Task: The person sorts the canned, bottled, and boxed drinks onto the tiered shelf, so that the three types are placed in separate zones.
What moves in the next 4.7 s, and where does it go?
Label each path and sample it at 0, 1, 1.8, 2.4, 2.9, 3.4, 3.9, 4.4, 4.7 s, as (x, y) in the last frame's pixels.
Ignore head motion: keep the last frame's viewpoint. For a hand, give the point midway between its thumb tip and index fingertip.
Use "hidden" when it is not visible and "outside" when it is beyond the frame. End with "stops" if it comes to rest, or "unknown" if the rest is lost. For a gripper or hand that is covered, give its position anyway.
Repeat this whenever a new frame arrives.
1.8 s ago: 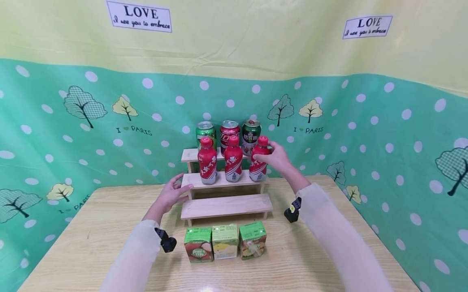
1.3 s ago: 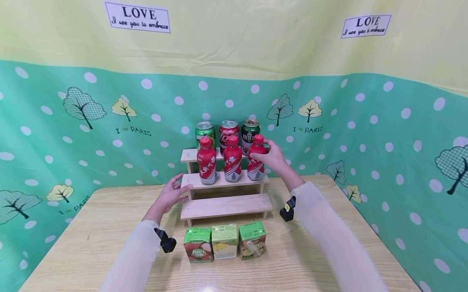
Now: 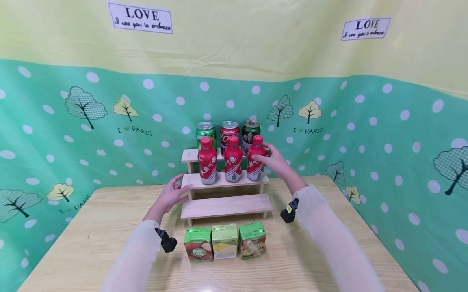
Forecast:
green mixed-fruit juice box: (252, 241) (252, 241) (252, 241) (253, 241) (253, 241) (253, 241) (254, 241) (258, 234) (260, 228)
right hand: (255, 148) (265, 178) (248, 232) (246, 236) (244, 237) (243, 236) (246, 236) (250, 229) (252, 221)

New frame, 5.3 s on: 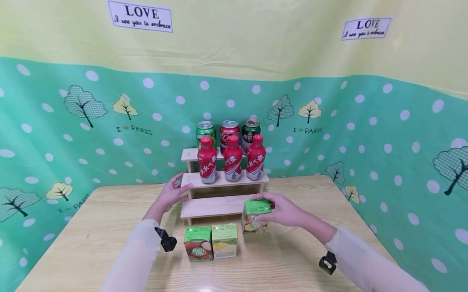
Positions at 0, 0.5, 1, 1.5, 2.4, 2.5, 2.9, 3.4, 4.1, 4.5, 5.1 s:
green mixed-fruit juice box: (257, 217) (250, 211) (245, 207) (234, 203) (221, 198) (220, 197) (214, 196) stops
right hand: (249, 210) (243, 205) (236, 201) (225, 196) (212, 191) (211, 190) (205, 188) (203, 188) (202, 185) (205, 184) (216, 185)

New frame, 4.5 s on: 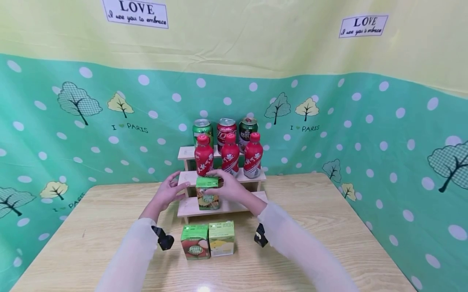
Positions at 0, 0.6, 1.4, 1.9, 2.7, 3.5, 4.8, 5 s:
pale yellow juice box: (221, 238) (221, 238) (221, 238) (221, 238) (222, 238) (222, 239) (230, 229) (233, 225)
right hand: (202, 183) (213, 184) (222, 204) (222, 224) (219, 235) (219, 235) (227, 224) (229, 219)

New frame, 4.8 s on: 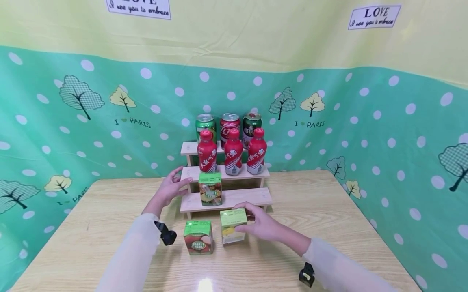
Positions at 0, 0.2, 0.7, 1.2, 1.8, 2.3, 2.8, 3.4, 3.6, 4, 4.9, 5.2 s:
pale yellow juice box: (233, 226) (236, 222) (240, 216) (244, 205) (244, 196) (241, 189) (238, 186) stops
right hand: (230, 221) (232, 216) (238, 210) (242, 199) (243, 190) (239, 183) (236, 178) (235, 177) (235, 177) (238, 174) (244, 182) (235, 195)

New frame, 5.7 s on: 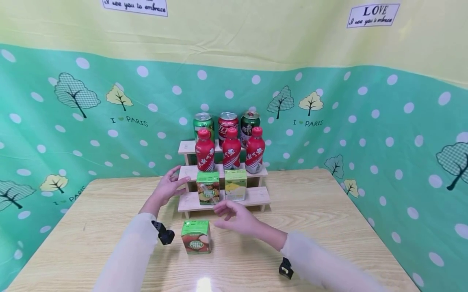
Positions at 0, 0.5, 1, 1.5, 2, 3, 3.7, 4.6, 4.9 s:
green and red apple juice box: (196, 237) (196, 237) (196, 237) (196, 236) (203, 233) (226, 225) (248, 215) (265, 191) (265, 187)
right hand: (210, 218) (195, 233) (191, 234) (191, 235) (198, 229) (221, 219) (242, 210) (262, 186) (262, 181)

